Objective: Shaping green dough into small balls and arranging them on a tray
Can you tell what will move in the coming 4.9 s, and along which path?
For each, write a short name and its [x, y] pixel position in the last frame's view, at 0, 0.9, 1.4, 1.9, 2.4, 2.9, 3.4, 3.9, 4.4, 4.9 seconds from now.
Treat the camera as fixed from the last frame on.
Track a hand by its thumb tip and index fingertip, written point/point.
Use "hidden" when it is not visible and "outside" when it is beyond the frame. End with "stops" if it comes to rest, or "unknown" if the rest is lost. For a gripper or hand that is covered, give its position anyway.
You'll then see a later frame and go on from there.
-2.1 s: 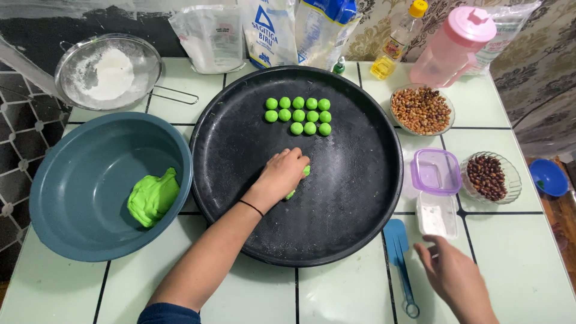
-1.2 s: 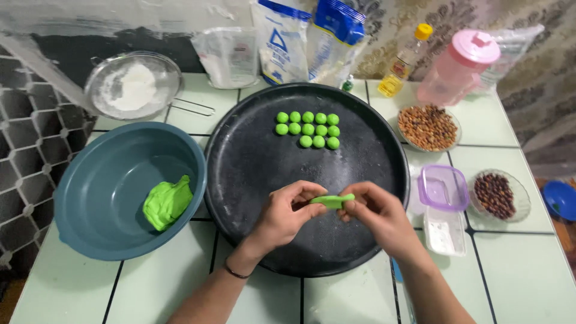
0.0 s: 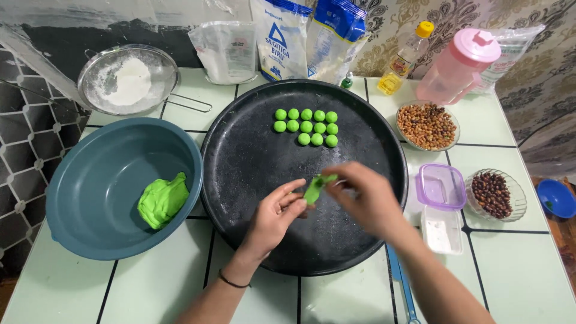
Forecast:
small piece of green dough: [316, 188] [318, 196] [325, 198] [305, 190] hidden hidden hidden hidden [321, 207] [332, 202]
left hand: [306, 204]/[304, 182] [318, 206]/[313, 178] [314, 215]/[313, 208] [287, 171]/[316, 166] [299, 178]/[319, 152] [285, 161]/[314, 149] [290, 159]/[324, 148] [303, 172]/[332, 165] [305, 175]/[322, 165] [330, 203]/[328, 194]
right hand: [333, 188]/[324, 171] [330, 196]/[327, 168] [334, 194]/[328, 173] [309, 213]/[304, 200] [282, 230]/[285, 175] [276, 255]/[283, 180] [297, 213]/[305, 157] [319, 199]/[326, 139] [323, 205]/[322, 185] [341, 201]/[336, 191]

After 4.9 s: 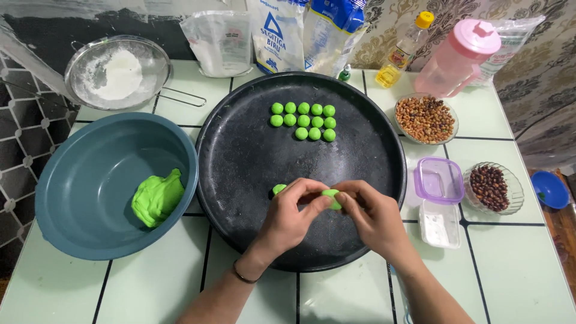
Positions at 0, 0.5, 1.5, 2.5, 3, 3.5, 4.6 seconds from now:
small piece of green dough: [331, 198] [323, 202] [332, 190] [330, 199] [332, 192] [330, 183] [330, 201]
left hand: [330, 199]/[327, 190] [322, 203]/[321, 201] [308, 185]/[333, 189] [312, 195]/[327, 196] [314, 192]/[330, 190] [309, 189]/[328, 182] [321, 212]/[320, 198]
right hand: [340, 197]/[335, 186] [336, 200]/[329, 197] [418, 185]/[426, 200] [434, 190]/[420, 182] [401, 198]/[378, 173] [344, 220]/[325, 192] [345, 195]/[336, 186]

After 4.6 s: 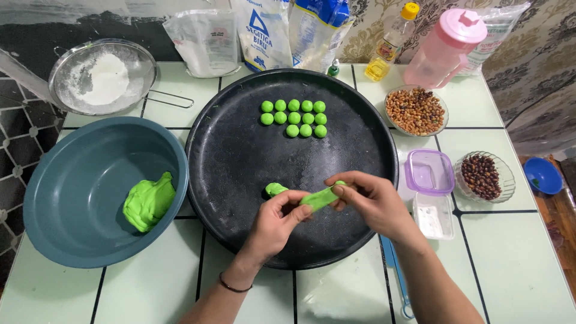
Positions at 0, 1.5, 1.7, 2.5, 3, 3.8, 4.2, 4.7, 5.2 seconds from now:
small piece of green dough: [321, 197] [310, 196] [313, 198] [310, 197] [317, 202] [295, 155] [291, 146] stops
left hand: [313, 209]/[312, 195] [309, 199]/[305, 192] [309, 206]/[305, 193] [309, 205]/[306, 208] [314, 204]/[308, 202] [293, 149]/[291, 145] [288, 139]/[289, 143] [290, 149]/[291, 148] [291, 144]/[291, 145]
right hand: [335, 190]/[326, 182] [313, 205]/[314, 186] [322, 199]/[317, 185] [320, 200]/[316, 182] [326, 190]/[320, 182] [297, 153]/[295, 147] [295, 144]/[294, 141] [301, 141]/[297, 139] [298, 145]/[294, 138]

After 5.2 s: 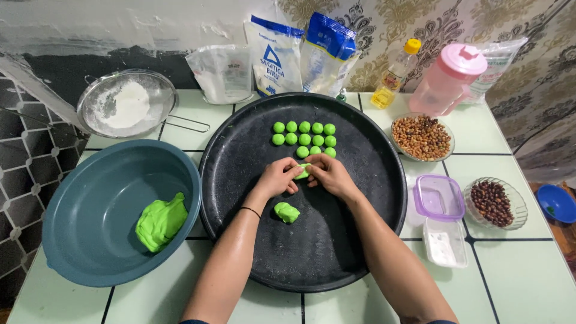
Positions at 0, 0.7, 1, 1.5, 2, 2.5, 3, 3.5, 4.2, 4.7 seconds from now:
right hand: [307, 169]/[304, 163] [308, 166]/[309, 161] [306, 168]/[306, 165] [303, 174]/[303, 166] [309, 166]/[305, 161] [311, 166]/[306, 158] [309, 168]/[307, 155] [314, 164]/[314, 149] [306, 169]/[307, 157] [308, 168]/[304, 159]

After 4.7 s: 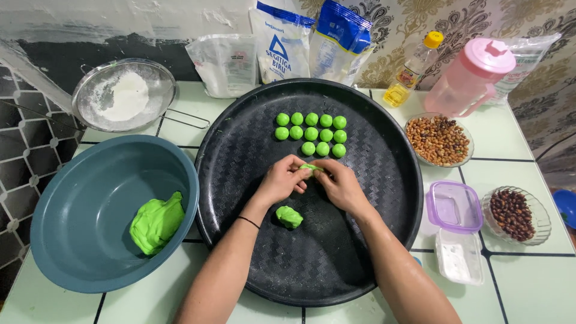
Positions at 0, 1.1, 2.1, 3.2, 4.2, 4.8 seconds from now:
left hand: [310, 171]/[307, 166] [310, 173]/[310, 167] [305, 162]/[307, 168] [289, 135]/[305, 133] [278, 165]/[311, 141] [286, 161]/[307, 145]
right hand: [313, 171]/[309, 161] [320, 167]/[321, 158] [309, 177]/[311, 164] [287, 189]/[281, 165] [271, 294]/[272, 210] [280, 207]/[290, 145]

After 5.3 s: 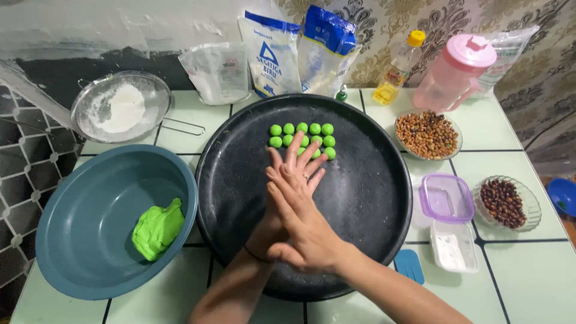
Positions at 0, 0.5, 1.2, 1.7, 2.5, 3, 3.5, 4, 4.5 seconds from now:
small piece of green dough: hidden hidden hidden hidden [312, 183] [324, 194] [334, 202] [352, 191] [347, 192]
left hand: [278, 148]/[303, 137] [277, 141]/[304, 130] [294, 157]/[320, 143] [287, 150]/[318, 145] [311, 172]/[318, 153] [325, 197]/[325, 186] [337, 203]/[335, 190] [339, 188]/[353, 178] [329, 189]/[346, 181]
right hand: [271, 238]/[275, 175] [308, 175]/[314, 127] [303, 190]/[313, 136] [279, 234]/[290, 163] [322, 173]/[318, 154] [334, 189]/[328, 196] [348, 199]/[339, 193] [419, 199]/[431, 195] [384, 221]/[377, 192]

